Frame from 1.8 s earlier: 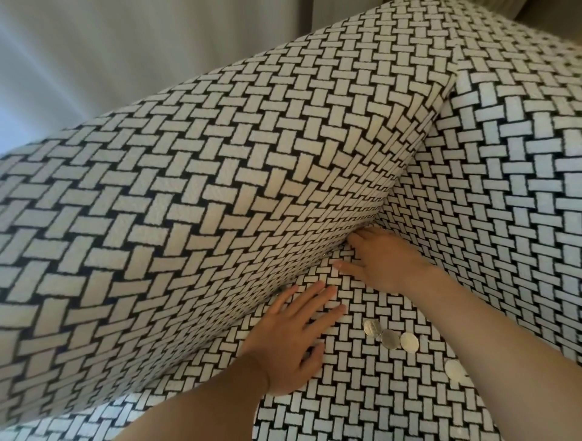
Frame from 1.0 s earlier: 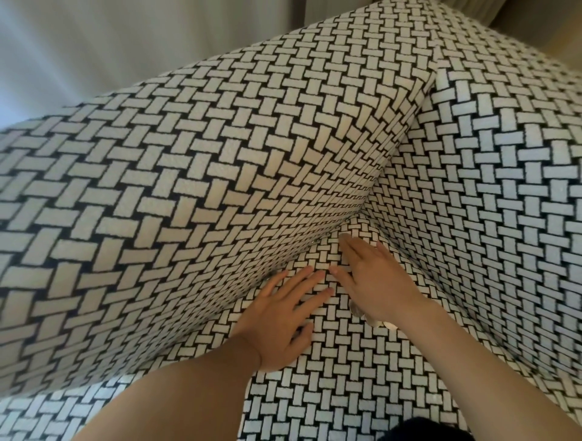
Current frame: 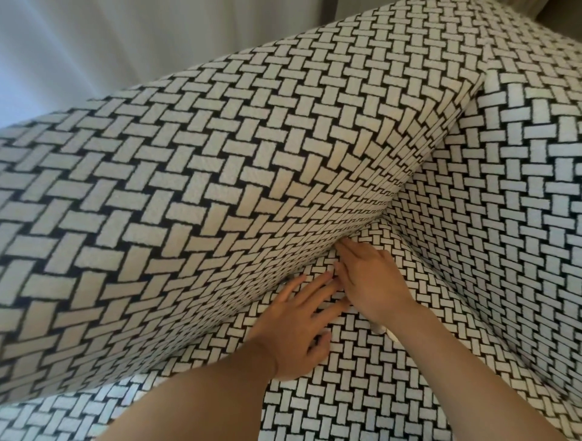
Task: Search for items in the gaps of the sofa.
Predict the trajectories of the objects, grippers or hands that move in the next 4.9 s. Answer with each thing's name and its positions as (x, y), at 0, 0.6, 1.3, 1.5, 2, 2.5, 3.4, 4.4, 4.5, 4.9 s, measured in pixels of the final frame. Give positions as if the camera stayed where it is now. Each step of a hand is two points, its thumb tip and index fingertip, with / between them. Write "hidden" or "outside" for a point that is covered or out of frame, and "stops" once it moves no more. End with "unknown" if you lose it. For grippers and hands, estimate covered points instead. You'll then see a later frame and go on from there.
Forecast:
right hand: (332, 255)/(330, 235) (327, 256)/(324, 243) (316, 253)/(321, 237) (321, 253)/(322, 247) (309, 255)/(318, 245) (312, 258)/(319, 248) (318, 267)/(313, 248) (313, 258)/(309, 254) (320, 258)/(311, 257) (338, 278)/(319, 265)

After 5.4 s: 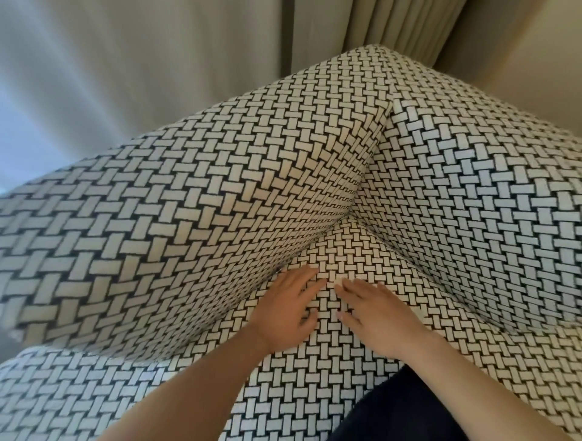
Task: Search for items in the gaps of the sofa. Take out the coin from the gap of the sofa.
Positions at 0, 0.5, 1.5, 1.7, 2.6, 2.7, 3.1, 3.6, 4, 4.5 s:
silver coin: (350, 300) (350, 300) (350, 300) (350, 300) (341, 303) (334, 301) (328, 306) (319, 310) (385, 294) (431, 334)
left hand: (318, 308)/(325, 275) (289, 352)/(298, 321) (292, 347)/(304, 313) (320, 319)/(324, 274) (340, 305)/(341, 292) (340, 305)/(341, 300) (333, 304)/(342, 302) (329, 315)/(325, 302) (383, 285)/(384, 269) (463, 308)/(473, 308)
right hand: (335, 308)/(332, 279) (282, 292)/(265, 262) (367, 308)/(357, 276) (420, 312)/(418, 278) (388, 304)/(388, 280) (390, 297)/(389, 287) (410, 314)/(411, 298) (405, 309)/(397, 299) (461, 296)/(475, 326) (449, 296)/(413, 276)

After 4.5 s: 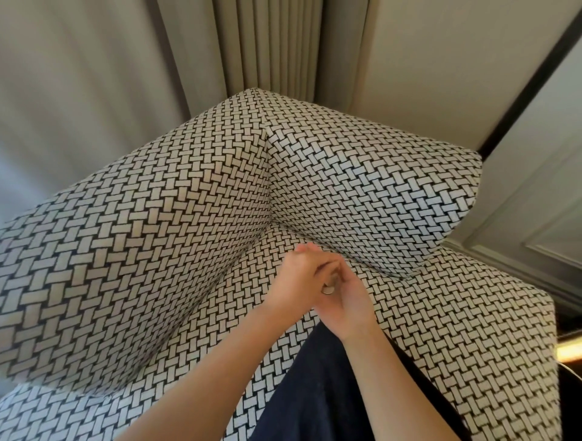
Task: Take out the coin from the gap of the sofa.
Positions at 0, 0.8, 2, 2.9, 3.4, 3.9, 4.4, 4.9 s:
silver coin: hidden (284, 282) (319, 260) (327, 260) (329, 261) (332, 262) (328, 263) hidden
silver coin: (328, 288) (338, 282) (326, 276) (333, 276) (336, 277) (339, 277) (337, 277) hidden
silver coin: (295, 283) (295, 283) (295, 283) (295, 283) (299, 285) (302, 286) (279, 289) (347, 261)
silver coin: (283, 290) (283, 290) (283, 290) (279, 317) (329, 275) (328, 274) (325, 275) hidden
silver coin: hidden (331, 271) (327, 282) (332, 284) (336, 285) (339, 285) (337, 285) hidden
left hand: (335, 260)/(344, 258) (284, 291)/(283, 275) (310, 242)/(311, 232) (285, 320)/(279, 315) (323, 257)/(326, 249) (304, 299)/(309, 282) (286, 285)/(287, 281) (350, 243)/(359, 246)
right hand: (331, 256)/(305, 249) (346, 258)/(324, 242) (336, 261)/(308, 250) (344, 256)/(318, 244) (333, 259)/(313, 248) (341, 258)/(323, 244) (334, 258)/(320, 245) (354, 244)/(350, 240)

